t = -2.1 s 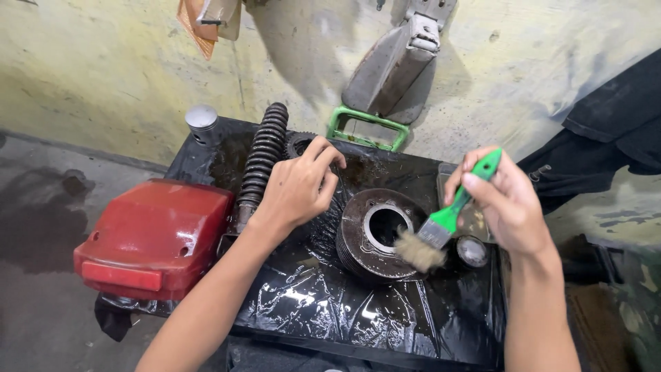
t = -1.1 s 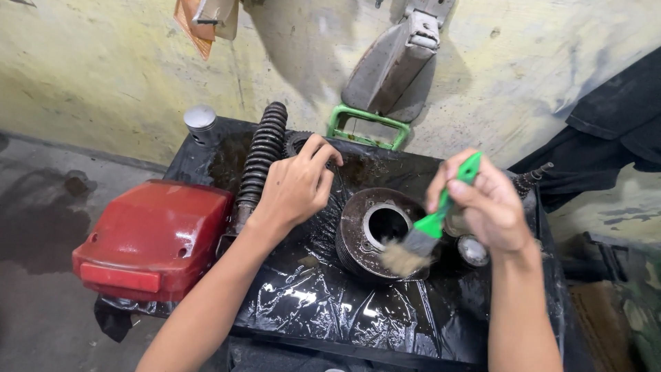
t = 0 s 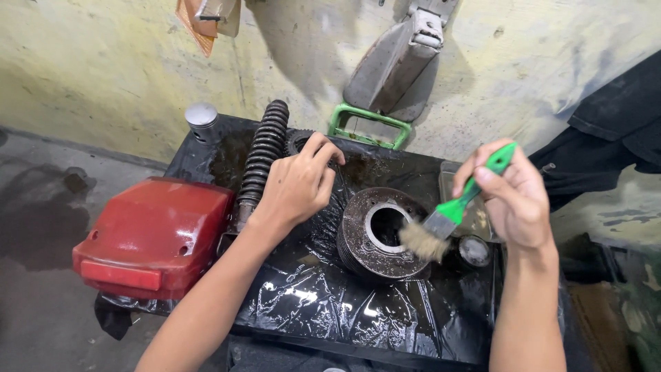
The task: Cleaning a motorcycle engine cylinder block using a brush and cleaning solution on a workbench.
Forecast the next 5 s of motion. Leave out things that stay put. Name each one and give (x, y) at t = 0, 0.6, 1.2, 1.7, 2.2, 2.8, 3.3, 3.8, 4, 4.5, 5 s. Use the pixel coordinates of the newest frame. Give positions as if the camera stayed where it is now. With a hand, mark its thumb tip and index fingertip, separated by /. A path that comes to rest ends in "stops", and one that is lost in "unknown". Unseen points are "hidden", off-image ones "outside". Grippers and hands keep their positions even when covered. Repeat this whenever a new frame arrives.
green-handled paintbrush: (454, 210) (392, 242) (403, 177) (481, 254) (428, 184) (628, 214) outside (641, 235) (598, 210) (503, 203) (497, 205)
small silver piston: (474, 250) (474, 250) (474, 250) (474, 250) hidden hidden hidden (423, 152) (366, 156) (326, 191) (313, 196)
left hand: (327, 167)/(334, 163) (329, 170)/(340, 168) (340, 189)/(348, 188) (338, 186)/(352, 189) (338, 187)/(349, 195) (485, 286)/(493, 230) (493, 244)/(488, 233) (414, 183)/(412, 138) (363, 185)/(341, 147) (324, 217)/(315, 180) (310, 228)/(308, 174)
right hand: (480, 174)/(479, 165) (429, 250)/(438, 245) (422, 166)/(426, 157) (524, 244)/(531, 236) (445, 181)/(451, 178) outside outside outside outside/(648, 221) (523, 186)/(530, 187) (511, 189)/(518, 185)

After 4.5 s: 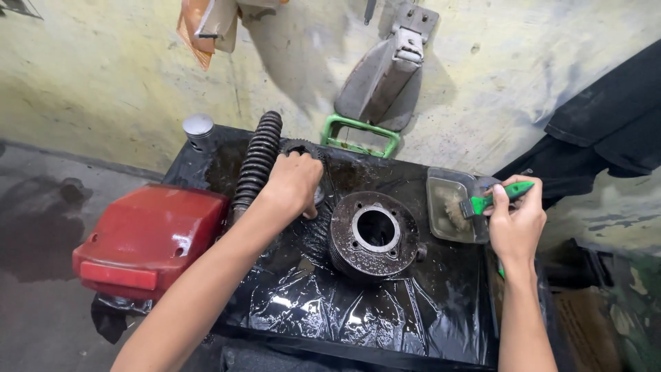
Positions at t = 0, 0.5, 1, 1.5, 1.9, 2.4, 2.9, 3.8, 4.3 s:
green-handled paintbrush: (482, 204) (477, 206) (472, 189) (356, 218) (447, 224) (364, 229) (426, 195) (399, 180) (428, 261)
small silver piston: (316, 194) (304, 200) hidden hidden hidden hidden (301, 205) hidden hidden
left hand: (314, 220)/(306, 184) (301, 231)/(299, 179) (346, 185)/(361, 177) (310, 169)/(327, 157) (329, 186)/(338, 190) (310, 171)/(322, 166) (300, 163)/(312, 155) (320, 170)/(325, 175) (343, 199)/(349, 194)
right hand: (500, 188)/(507, 188) (489, 190)/(495, 187) (493, 170)/(499, 167) (372, 228)/(378, 221) (473, 200)/(480, 192) (391, 230)/(396, 223) (447, 186)/(453, 177) (414, 168)/(420, 158) (471, 262)/(479, 255)

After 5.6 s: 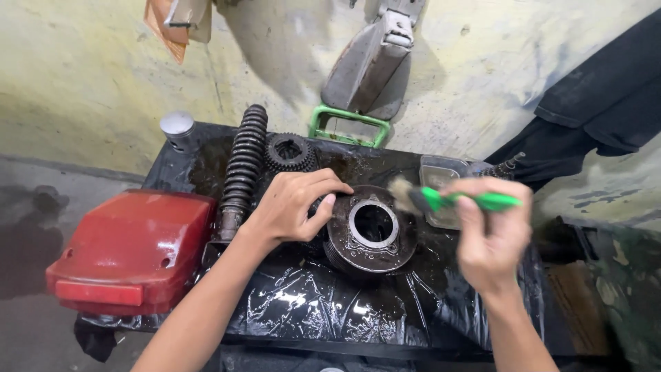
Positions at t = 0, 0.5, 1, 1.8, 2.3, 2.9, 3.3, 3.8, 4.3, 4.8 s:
green-handled paintbrush: (439, 199) (412, 272) (469, 210) (502, 231) (461, 223) (458, 219) stops
left hand: (332, 196)/(348, 193) (326, 193)/(341, 192) (330, 194)/(340, 199) (335, 194)/(341, 198) (363, 228)/(360, 177) (336, 264)/(356, 190) (356, 279)/(342, 199) (364, 282)/(329, 242) (383, 281)/(331, 248) (370, 179)/(360, 189)
right hand: (463, 194)/(464, 193) (452, 280)/(459, 271) (503, 190)/(510, 186) (537, 223)/(548, 228) (456, 243)/(475, 237) (414, 258)/(420, 232) (416, 231)/(409, 219) (384, 197)/(376, 189) (391, 181)/(384, 166) (461, 260)/(456, 222)

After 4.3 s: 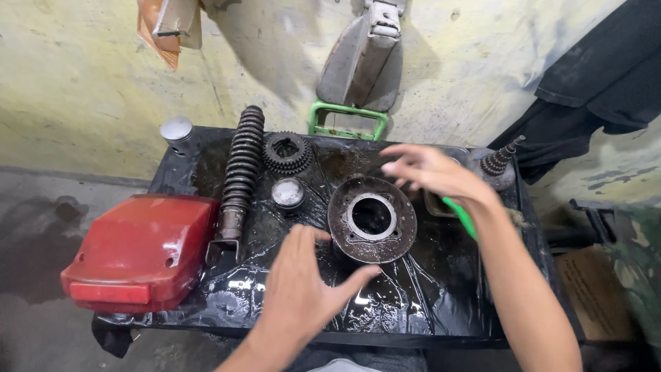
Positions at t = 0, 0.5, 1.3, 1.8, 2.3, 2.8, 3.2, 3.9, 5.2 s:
green-handled paintbrush: (454, 208) (453, 205) (453, 278) (452, 282) (397, 301) (369, 303) (386, 304) (397, 305) (428, 230)
left hand: (378, 269)/(328, 240) (360, 169)/(353, 180) (339, 189)/(346, 192) (338, 191)/(345, 192) (336, 192)/(345, 192) (337, 194)/(342, 192) (343, 193)/(343, 191) (341, 198)/(345, 193) (364, 275)/(339, 184)
right hand: (385, 170)/(379, 156) (461, 246)/(455, 208) (487, 281)/(505, 279) (481, 297)/(503, 307) (408, 328)/(414, 341) (364, 330)/(394, 350) (401, 336)/(409, 342) (411, 348)/(424, 353) (425, 230)/(418, 222)

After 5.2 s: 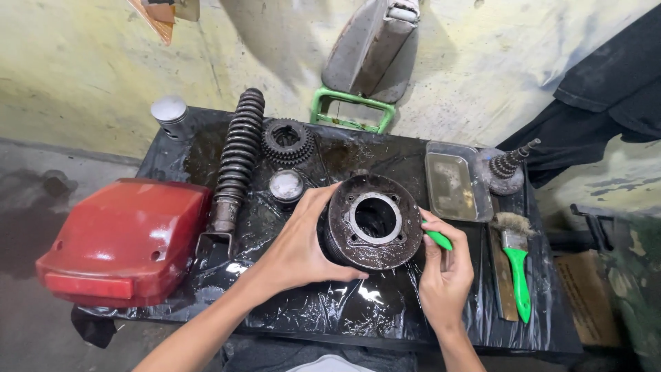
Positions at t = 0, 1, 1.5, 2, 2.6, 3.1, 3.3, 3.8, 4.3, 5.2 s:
green-handled paintbrush: (434, 236) (431, 208) (495, 244) (358, 277) (363, 284) (432, 257) (417, 281) (440, 219) (425, 273) (396, 276)
dark finned engine cylinder block: (372, 222) (375, 202) (374, 206) (365, 206) stops
left hand: (364, 280)/(342, 181) (369, 256)/(352, 163) (353, 161)/(363, 158) (333, 175)/(351, 183) (334, 186)/(349, 184) stops
right hand: (430, 236)/(424, 227) (430, 208)/(424, 199) (531, 269)/(540, 258) (369, 319)/(374, 313) (384, 313)/(387, 309) (455, 260)/(460, 255) (451, 281)/(454, 278) (460, 215)/(463, 212) (468, 295)/(475, 292) (422, 299)/(421, 299)

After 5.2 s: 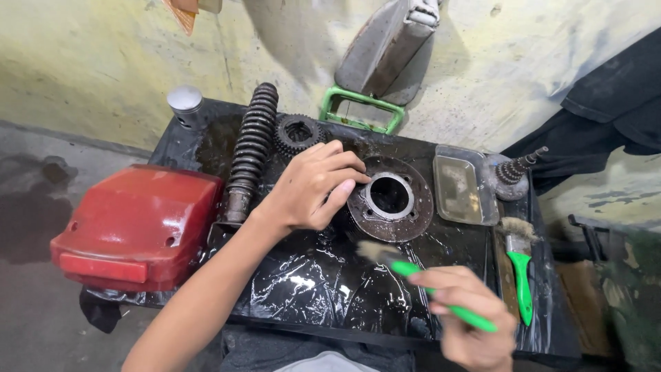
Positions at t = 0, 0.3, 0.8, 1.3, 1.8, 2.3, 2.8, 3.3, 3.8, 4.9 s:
green-handled paintbrush: (411, 273) (414, 271) (428, 234) (382, 154) (470, 210) (364, 173) (371, 274) (401, 288) (390, 276) (410, 288)
dark finned engine cylinder block: (387, 202) (388, 201) (378, 207) (378, 207) (378, 207) (378, 207) (374, 203) (380, 201) (388, 199) (409, 201)
left hand: (353, 183)/(366, 180) (354, 181)/(366, 180) (328, 163)/(353, 145) (321, 159)/(345, 137) (345, 170)/(359, 157) (322, 152)/(339, 131) (346, 184)/(363, 182) (352, 189)/(360, 187) stops
right hand: (436, 296)/(436, 297) (435, 299)/(440, 293) (474, 238)/(466, 230) (403, 133)/(397, 132) (518, 187)/(516, 185) (385, 177)/(381, 170) (389, 307)/(390, 306) (417, 318)/(404, 317) (402, 310)/(407, 297) (438, 330)/(442, 328)

